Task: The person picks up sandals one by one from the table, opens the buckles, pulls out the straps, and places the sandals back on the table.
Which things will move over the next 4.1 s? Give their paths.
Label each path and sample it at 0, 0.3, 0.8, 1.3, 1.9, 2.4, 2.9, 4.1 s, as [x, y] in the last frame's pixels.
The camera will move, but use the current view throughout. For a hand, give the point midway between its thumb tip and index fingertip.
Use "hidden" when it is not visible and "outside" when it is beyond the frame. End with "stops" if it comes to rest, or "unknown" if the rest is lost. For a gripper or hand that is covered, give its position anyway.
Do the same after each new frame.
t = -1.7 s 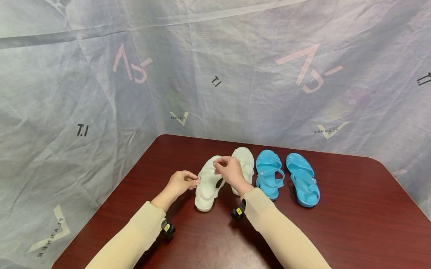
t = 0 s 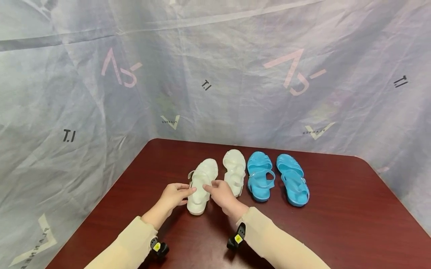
white sandal: [202, 186] [202, 186] [202, 186] [202, 185] [202, 183] [203, 181] [203, 179] [205, 175]
right hand: [209, 183] [208, 192] [204, 196] [205, 197] [205, 195] [206, 192] [208, 190] [209, 185]

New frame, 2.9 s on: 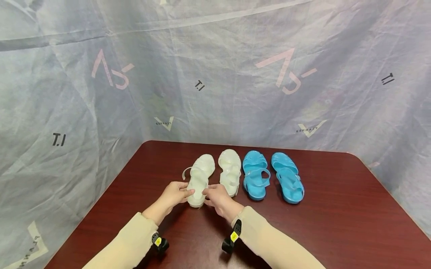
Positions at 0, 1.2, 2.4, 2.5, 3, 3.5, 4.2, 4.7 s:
white sandal: [199, 180] [201, 176] [202, 173] [202, 173] [202, 171] stops
left hand: [192, 189] [194, 184] [195, 180] [194, 180] [195, 178] [197, 177] [197, 176] [192, 172]
right hand: [204, 190] [205, 186] [208, 181] [208, 180] [208, 179] [208, 178] [208, 177] [210, 173]

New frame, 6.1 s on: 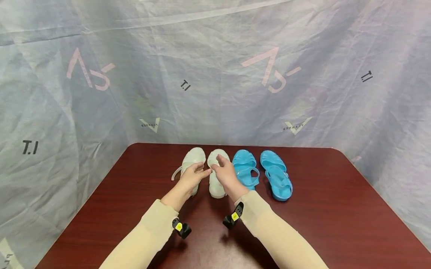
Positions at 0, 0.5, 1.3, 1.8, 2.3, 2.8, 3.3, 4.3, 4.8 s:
left hand: [207, 167] [211, 170] [214, 174] [214, 178] [214, 179] unknown
right hand: [215, 159] [226, 161] [225, 170] [227, 175] [228, 174] [228, 173] [228, 174] [229, 177] [228, 178]

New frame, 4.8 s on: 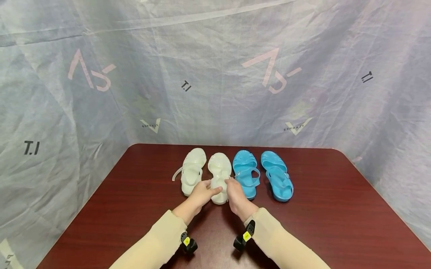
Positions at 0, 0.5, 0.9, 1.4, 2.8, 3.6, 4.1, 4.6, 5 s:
white sandal: [220, 179] [219, 179] [220, 179] [220, 181] [221, 185] [221, 188] stops
left hand: [216, 184] [216, 185] [217, 186] [217, 188] [218, 192] [219, 196] [219, 198] unknown
right hand: [229, 179] [229, 180] [229, 181] [229, 182] [229, 187] [231, 190] stops

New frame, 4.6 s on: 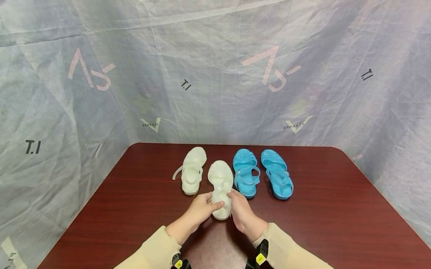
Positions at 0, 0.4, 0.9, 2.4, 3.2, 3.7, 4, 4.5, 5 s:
right hand: [228, 191] [231, 191] [236, 195] [233, 199] [233, 195] [233, 201] [233, 202] [233, 199] [233, 195]

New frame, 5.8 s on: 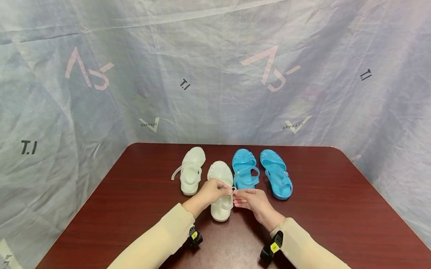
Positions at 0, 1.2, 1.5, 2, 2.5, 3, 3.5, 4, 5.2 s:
right hand: [235, 193] [236, 186] [235, 185] [235, 181] [237, 178] [240, 185] [232, 190] stops

